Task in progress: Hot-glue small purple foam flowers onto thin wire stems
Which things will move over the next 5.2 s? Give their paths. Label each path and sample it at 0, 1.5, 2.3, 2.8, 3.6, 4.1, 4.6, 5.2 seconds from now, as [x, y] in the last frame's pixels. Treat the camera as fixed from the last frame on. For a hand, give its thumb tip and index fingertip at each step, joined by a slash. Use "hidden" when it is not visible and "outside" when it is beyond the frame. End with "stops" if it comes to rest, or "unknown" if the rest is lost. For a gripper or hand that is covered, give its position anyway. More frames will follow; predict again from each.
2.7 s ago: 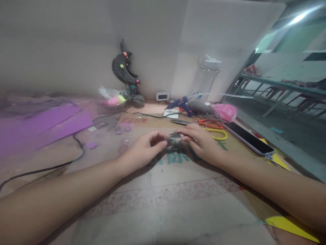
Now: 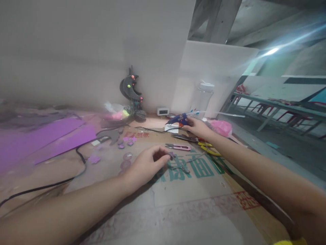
small purple foam flower with stem: [171, 156] [168, 149] stops
blue hot glue gun: [179, 120] [197, 156] stops
left hand: [171, 156]/[171, 157] [166, 151]/[165, 151] stops
right hand: [183, 127]/[184, 120] [189, 162]/[192, 161] [189, 163]/[192, 163] [188, 163]/[192, 164] [188, 161]/[192, 162] stops

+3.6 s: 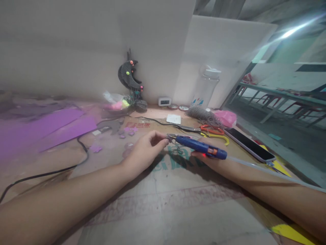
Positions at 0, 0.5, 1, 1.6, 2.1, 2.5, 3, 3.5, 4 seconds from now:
blue hot glue gun: [199, 147] [199, 147] [199, 146] [199, 146] [199, 146] [206, 127] [185, 109] [184, 112] [182, 111]
right hand: [191, 150]/[194, 151] [191, 150]/[194, 151] [192, 148]/[195, 152] [192, 149]/[196, 152] [190, 149]/[193, 149] [200, 132]/[198, 137] [184, 113]/[187, 116] [187, 117]/[190, 117] [173, 149]/[175, 141]

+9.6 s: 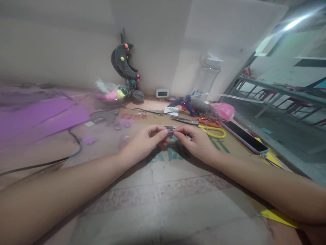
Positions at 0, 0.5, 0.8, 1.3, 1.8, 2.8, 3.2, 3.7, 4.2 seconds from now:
left hand: [170, 131]/[169, 138] [170, 134]/[170, 139] [171, 135]/[170, 141] [174, 138]/[172, 138] [169, 136]/[170, 140] [172, 137]/[170, 141] [171, 136]/[170, 141] [172, 138]/[170, 141] [170, 134]/[168, 140]

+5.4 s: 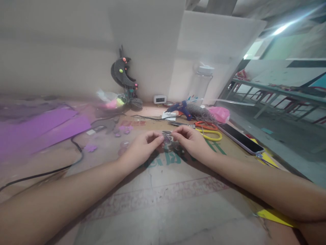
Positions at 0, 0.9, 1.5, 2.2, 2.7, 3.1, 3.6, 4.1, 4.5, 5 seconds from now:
small purple foam flower with stem: [168, 138] [168, 138] [167, 143] [168, 139] [168, 139] [164, 136] [163, 134] [159, 130] [160, 131] [163, 134]
pink thread snips: [170, 133] [170, 133] [170, 133] [170, 133] [170, 133] [173, 134] [182, 121] [177, 129] [174, 133] [173, 133]
left hand: [166, 137]/[164, 143] [167, 142]/[166, 138] [163, 144]/[165, 142] [158, 144]/[164, 140] [165, 140]/[166, 140] [164, 136]/[163, 139] [162, 135]/[161, 137] [158, 131]/[157, 132] [160, 133]/[158, 134] [163, 135]/[161, 138]
right hand: [172, 134]/[173, 137] [171, 138]/[170, 139] [174, 140]/[168, 139] [171, 138]/[171, 142] [178, 127]/[175, 134] [173, 136]/[171, 130] [183, 122]/[178, 121] [178, 132]/[174, 124] [176, 135]/[172, 128] [175, 136]/[171, 128]

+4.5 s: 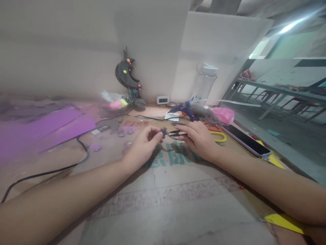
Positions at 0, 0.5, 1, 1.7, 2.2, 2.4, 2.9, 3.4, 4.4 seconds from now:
small purple foam flower with stem: [164, 131] [167, 135] [168, 136] [165, 133] [173, 153] [169, 144] [155, 119] [167, 134] [170, 143]
left hand: [163, 133]/[161, 135] [166, 135]/[164, 139] [167, 136]/[164, 139] [164, 134]/[163, 136] [172, 148]/[168, 151] [167, 144]/[164, 147] [153, 119]/[148, 124] [166, 133]/[161, 137] [168, 140]/[168, 146]
right hand: [180, 136]/[175, 128] [179, 137]/[174, 128] [179, 137]/[175, 130] [181, 130]/[176, 123] [181, 130]/[177, 124] [181, 130]/[177, 124] [181, 131]/[177, 126] [175, 138]/[173, 138] [172, 141]/[172, 145]

